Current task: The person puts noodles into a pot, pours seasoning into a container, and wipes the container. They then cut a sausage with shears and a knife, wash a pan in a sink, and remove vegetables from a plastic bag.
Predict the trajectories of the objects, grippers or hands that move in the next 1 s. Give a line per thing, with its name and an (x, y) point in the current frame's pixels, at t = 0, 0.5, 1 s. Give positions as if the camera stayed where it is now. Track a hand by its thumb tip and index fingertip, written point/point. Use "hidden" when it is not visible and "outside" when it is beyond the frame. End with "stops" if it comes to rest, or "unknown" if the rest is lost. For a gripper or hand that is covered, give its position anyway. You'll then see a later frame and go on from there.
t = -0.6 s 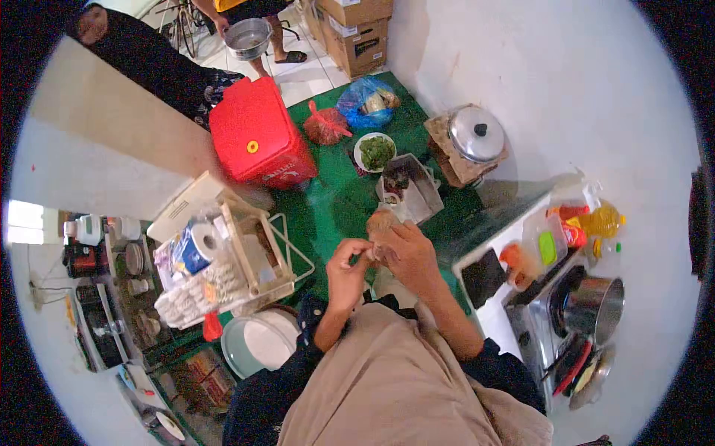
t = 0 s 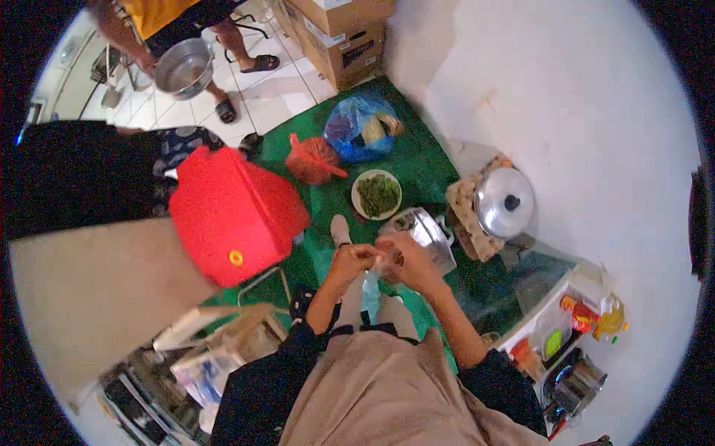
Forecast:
small clear plastic bag of food: (388, 260) (366, 159) (355, 127)
left hand: (379, 261)/(381, 255) (354, 150)/(355, 151) (342, 137)/(339, 132)
right hand: (384, 259)/(381, 245) (373, 158)/(375, 156) (359, 129)/(360, 129)

